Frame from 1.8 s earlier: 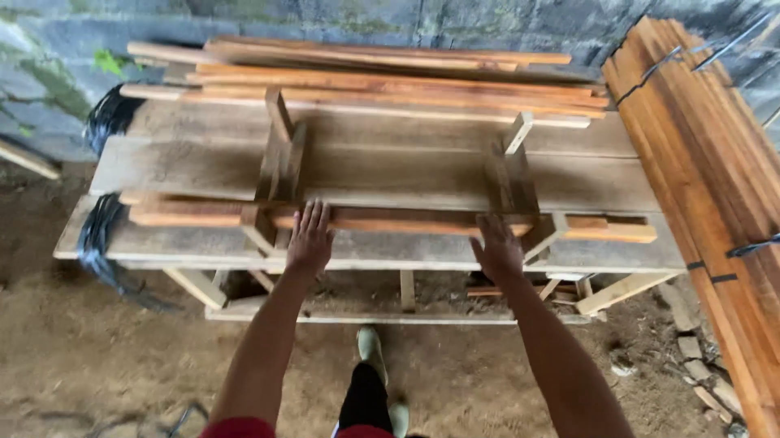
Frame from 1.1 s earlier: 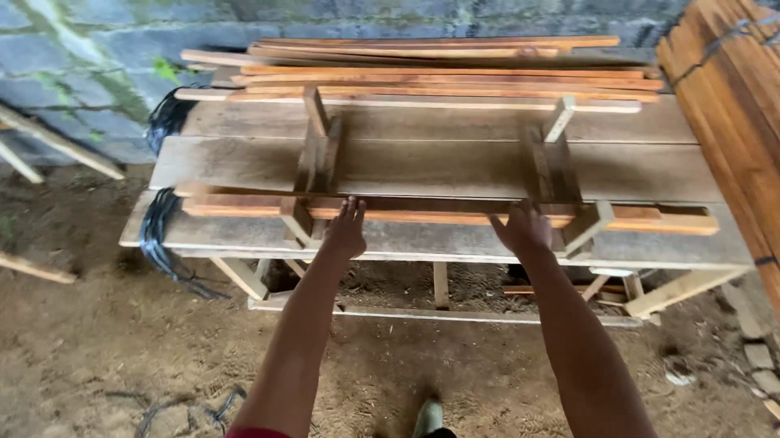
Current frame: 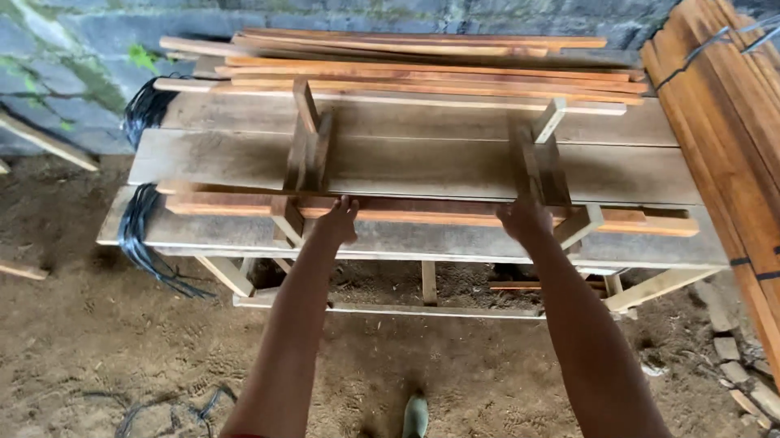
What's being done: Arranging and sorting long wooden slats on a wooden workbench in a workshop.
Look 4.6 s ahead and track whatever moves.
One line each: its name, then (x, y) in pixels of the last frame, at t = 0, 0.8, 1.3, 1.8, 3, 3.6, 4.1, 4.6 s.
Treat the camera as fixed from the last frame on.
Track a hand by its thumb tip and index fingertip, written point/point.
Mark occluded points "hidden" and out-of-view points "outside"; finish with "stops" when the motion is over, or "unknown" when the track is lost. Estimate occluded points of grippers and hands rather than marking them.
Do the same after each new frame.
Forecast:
dark brown wooden slat: (423, 202) (423, 202) (423, 202) (423, 202) (430, 209) (435, 197) (411, 169) (406, 155)
left hand: (351, 233)/(354, 202) (353, 244)/(356, 211) (351, 240)/(355, 210) (349, 241)/(352, 207) (344, 224)/(342, 221) (350, 200)/(341, 192) (354, 204)/(345, 211) (351, 213)/(346, 215)
right hand: (487, 210)/(505, 197) (469, 220)/(502, 217) (471, 218)/(494, 212) (472, 217)/(499, 208) (471, 223)/(490, 212) (479, 227)/(487, 217) (478, 210)/(489, 219) (473, 199)/(487, 217)

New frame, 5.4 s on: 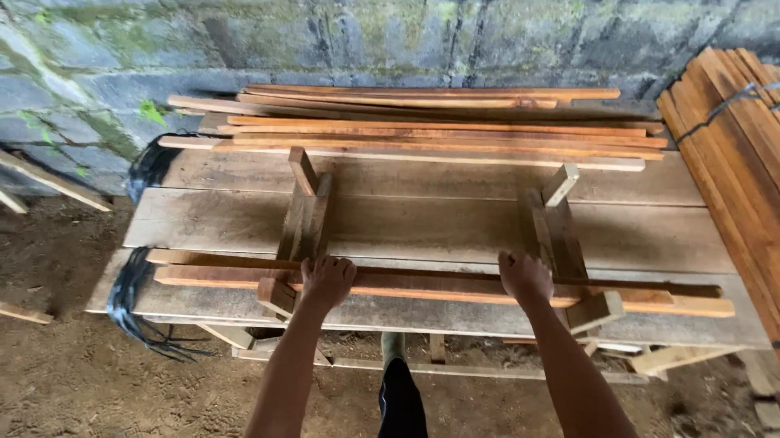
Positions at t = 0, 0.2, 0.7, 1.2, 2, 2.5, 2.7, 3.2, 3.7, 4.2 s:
dark brown wooden slat: (433, 275) (429, 284) (433, 278) (435, 278) (433, 278) (420, 284) (420, 279) (418, 278) (422, 265) (428, 259)
left hand: (350, 269)/(345, 270) (351, 270)/(346, 270) (356, 270)/(352, 268) (357, 268)/(353, 267) (361, 273)/(356, 270) (354, 278)/(347, 279) (354, 275)/(344, 278) (346, 271)/(341, 271) (368, 263)/(346, 266) (369, 247)/(349, 259)
right hand: (496, 259)/(503, 275) (498, 261)/(504, 276) (501, 263)/(507, 276) (500, 261)/(507, 272) (509, 288)/(507, 291) (500, 283)/(508, 289) (497, 282)/(506, 288) (489, 278)/(495, 280) (476, 272)/(490, 275) (474, 263)/(489, 270)

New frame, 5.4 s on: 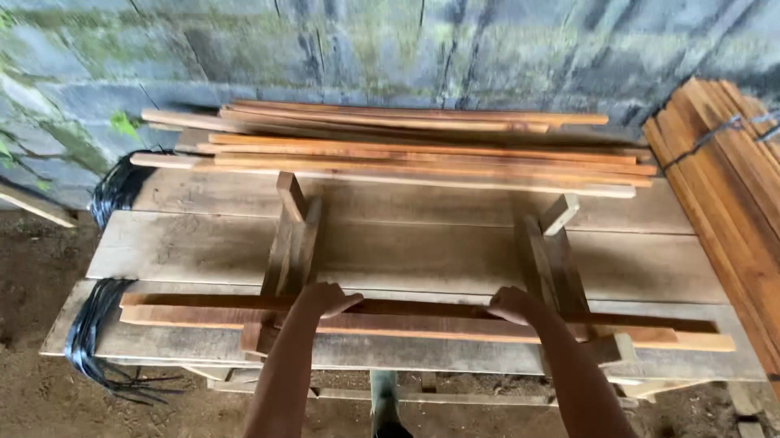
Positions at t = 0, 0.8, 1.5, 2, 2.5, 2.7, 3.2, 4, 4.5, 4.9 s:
dark brown wooden slat: (418, 308) (423, 297) (413, 293) (414, 306) stops
left hand: (363, 287)/(332, 297) (362, 299)/(344, 299) (362, 292)/(336, 301) (342, 262)/(334, 267) (344, 328)/(333, 301) (345, 332)/(333, 297) (341, 316)/(339, 288) (350, 328)/(350, 289) (352, 327)/(350, 287) (351, 328)/(347, 284)
right hand: (487, 298)/(495, 303) (482, 298)/(499, 305) (490, 293)/(497, 298) (485, 268)/(510, 283) (490, 322)/(501, 301) (492, 326)/(504, 301) (505, 313)/(508, 295) (508, 317)/(508, 293) (503, 317)/(506, 291) (501, 311)/(503, 287)

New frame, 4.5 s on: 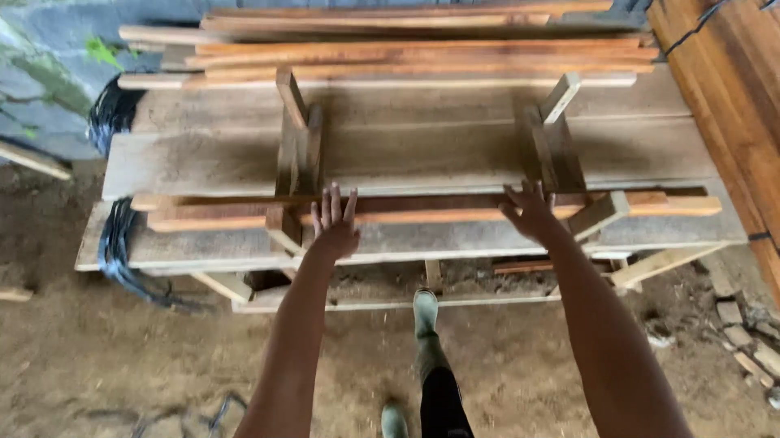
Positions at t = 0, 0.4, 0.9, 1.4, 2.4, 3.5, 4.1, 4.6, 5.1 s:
orange wooden slat: (419, 46) (419, 46) (419, 46) (419, 46) (419, 46) (406, 65) (410, 93) (418, 90) (422, 92)
left hand: (356, 235)/(353, 196) (355, 236)/(349, 194) (358, 250)/(351, 204) (362, 222)/(352, 198) (352, 75)/(342, 57) (367, 93)/(352, 79) (350, 108)/(346, 92) (341, 107)/(338, 81) (337, 106)/(329, 93)
right hand: (497, 210)/(499, 189) (495, 210)/(497, 192) (503, 231)/(511, 213) (479, 195)/(488, 175) (469, 72)/(479, 49) (459, 84)/(476, 61) (471, 108)/(479, 86) (495, 90)/(501, 80) (512, 106)/(515, 98)

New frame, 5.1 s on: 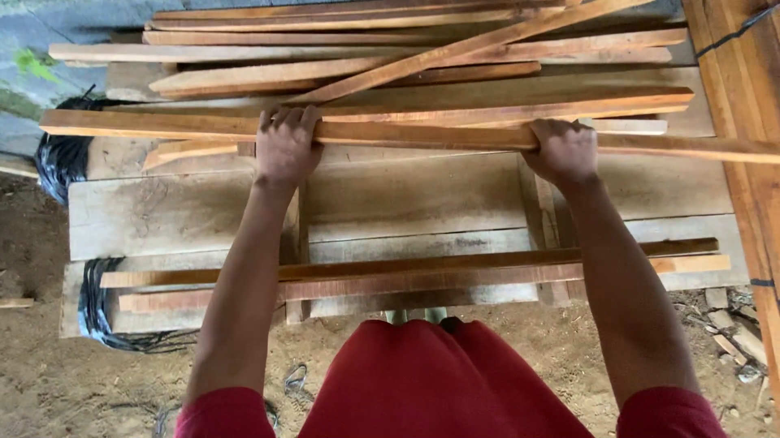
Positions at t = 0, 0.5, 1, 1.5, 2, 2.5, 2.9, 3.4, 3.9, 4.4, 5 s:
orange wooden slat: (420, 135) (431, 214) (425, 248) (420, 261) (417, 241) (421, 265) (418, 271) (417, 265) (418, 268) (412, 259) (424, 257)
left hand: (318, 143)/(307, 130) (345, 229)/(326, 212) (352, 256)/(336, 246) (340, 266)/(335, 262) (337, 256)/(315, 230) (329, 270)/(328, 260) (325, 277)/(324, 267) (326, 273)/(323, 260) (342, 269)/(343, 256) (381, 266)/(358, 269) (389, 263)/(367, 268)
right hand: (530, 140)/(534, 132) (498, 222)/(517, 203) (490, 252)/(496, 237) (502, 257)/(497, 247) (502, 250)/(511, 230) (512, 261)/(513, 251) (512, 268)/(510, 255) (510, 260)/(504, 247) (495, 260)/(491, 241) (453, 253)/(470, 257) (460, 231)/(479, 255)

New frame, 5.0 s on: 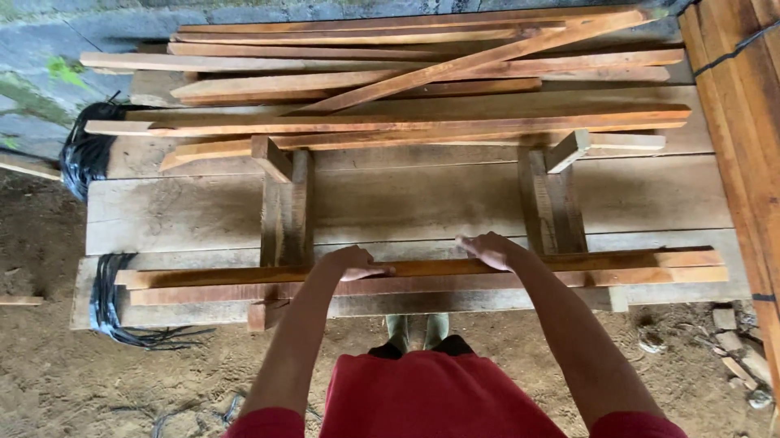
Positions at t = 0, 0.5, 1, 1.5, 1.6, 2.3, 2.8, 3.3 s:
orange wooden slat: (422, 266) (398, 239) stops
long tan and orange wooden slat: (417, 124) (417, 124) (417, 124) (396, 146) (395, 131) (393, 154) (399, 147) (408, 116)
left hand: (388, 272)/(367, 278) (368, 205)/(366, 239) (353, 139)/(344, 124) (340, 139)/(325, 117) (341, 138)/(326, 116) (339, 143)/(322, 129) (333, 155)/(323, 132) (329, 118)/(308, 94)
right hand: (457, 244)/(476, 269) (451, 208)/(459, 236) (449, 145)/(453, 124) (454, 129)/(457, 108) (454, 124)/(456, 106) (451, 127)/(456, 114) (464, 147)/(465, 127) (478, 119)/(490, 98)

